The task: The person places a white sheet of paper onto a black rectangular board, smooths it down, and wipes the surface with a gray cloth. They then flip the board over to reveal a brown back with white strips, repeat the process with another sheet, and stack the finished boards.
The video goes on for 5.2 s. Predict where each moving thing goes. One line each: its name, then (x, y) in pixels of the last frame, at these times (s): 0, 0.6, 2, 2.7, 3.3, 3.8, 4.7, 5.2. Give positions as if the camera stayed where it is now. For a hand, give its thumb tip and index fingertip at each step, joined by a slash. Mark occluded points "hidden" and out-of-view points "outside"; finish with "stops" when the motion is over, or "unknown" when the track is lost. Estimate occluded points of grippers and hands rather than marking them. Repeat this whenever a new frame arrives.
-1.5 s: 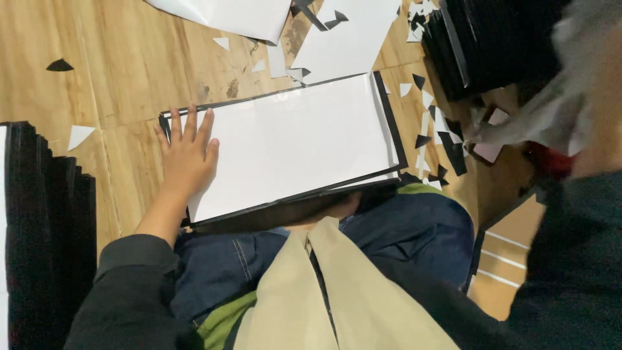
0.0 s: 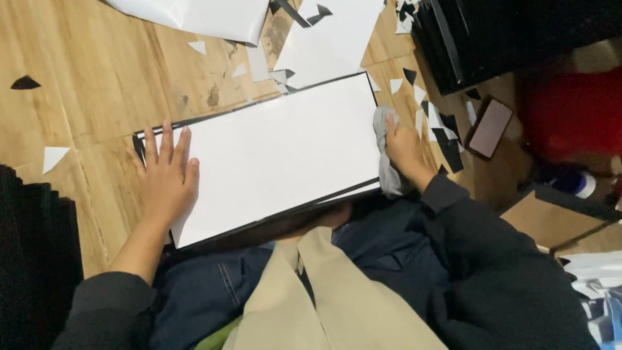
gray cloth: (387, 151) (357, 78) (410, 127) stops
black-edged brown board with white strips: hidden hidden (289, 71) (272, 163) (273, 172) (268, 166) (265, 168) (275, 180)
left hand: (196, 161)/(187, 132) (196, 158)/(191, 128) (53, 179)/(119, 140) (166, 202)/(148, 197) (171, 208)/(145, 199) (149, 211)/(125, 207) unknown
right hand: (385, 118)/(392, 137) (345, 81)/(359, 74) (427, 126)/(407, 127) (390, 154)/(390, 146) (358, 215)/(388, 163) (368, 210)/(380, 156) (375, 200)/(388, 155) (426, 157)/(432, 147)

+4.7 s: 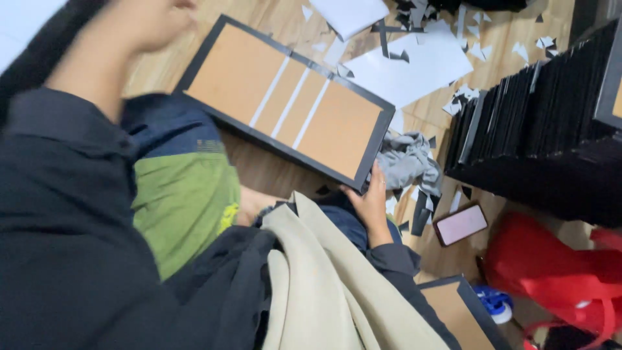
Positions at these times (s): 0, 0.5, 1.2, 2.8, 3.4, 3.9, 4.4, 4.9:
black-edged brown board with white strips: (290, 102) (285, 75) stops
white paper sheet: (348, 14) (348, 14) outside (281, 70) (319, 55) (275, 116) (280, 115) (286, 89)
right hand: (344, 188)/(378, 161) (404, 199)/(413, 198) (419, 230)/(433, 236) (391, 157)/(397, 116) (445, 116)/(445, 124) (370, 153)/(371, 159) (379, 143)/(380, 147) (385, 123)/(396, 110)

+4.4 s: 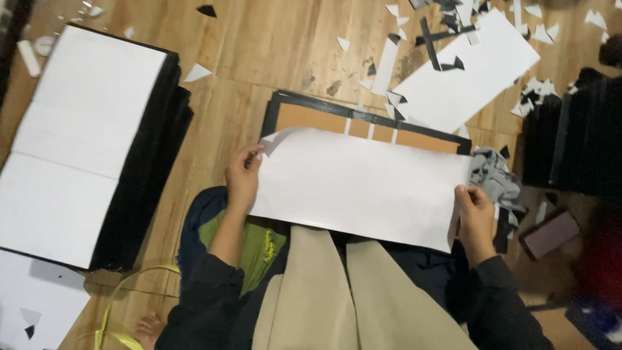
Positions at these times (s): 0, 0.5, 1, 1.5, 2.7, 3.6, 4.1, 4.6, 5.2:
gray cloth: (496, 178) (496, 178) (496, 178) (496, 178) (496, 178) (549, 159) (569, 168) (612, 190) (439, 163)
white paper sheet: (360, 190) (366, 171) (361, 167) (364, 161) (365, 162) (352, 162) stops
left hand: (259, 157)/(263, 148) (263, 135)/(281, 110) (269, 129)/(278, 103) (272, 129)/(281, 103) (360, 147)/(361, 119) (364, 208)/(379, 184) (362, 196)/(373, 168) (359, 196)/(368, 167) (351, 182)/(352, 152)
right hand: (460, 187)/(461, 190) (471, 176)/(481, 160) (467, 174)/(465, 157) (467, 172)/(466, 157) (366, 150)/(372, 123) (570, 183)/(621, 163) unknown

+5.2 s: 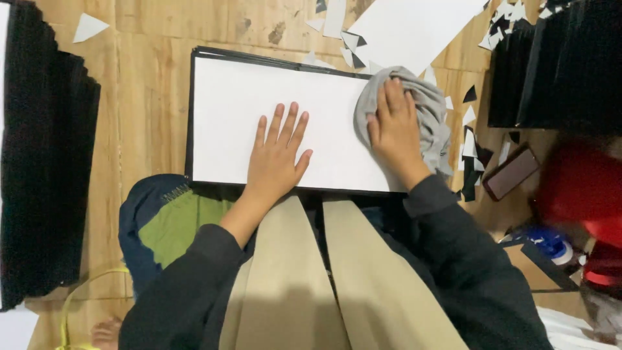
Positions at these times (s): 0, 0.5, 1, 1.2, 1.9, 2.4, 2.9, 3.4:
gray cloth: (406, 117) (419, 122) (510, 121) (446, 118) (374, 119) (382, 110) (401, 97) (403, 122)
left hand: (311, 151)/(307, 115) (309, 148)/(303, 111) (283, 136)/(284, 105) (237, 128)/(218, 93) stops
right hand: (368, 114)/(378, 86) (408, 120)/(427, 95) (599, 80)/(575, 80) (368, 172)/(373, 172) (296, 179)/(295, 180) (322, 144)/(318, 143) (357, 80)/(354, 81) (393, 165)/(389, 160)

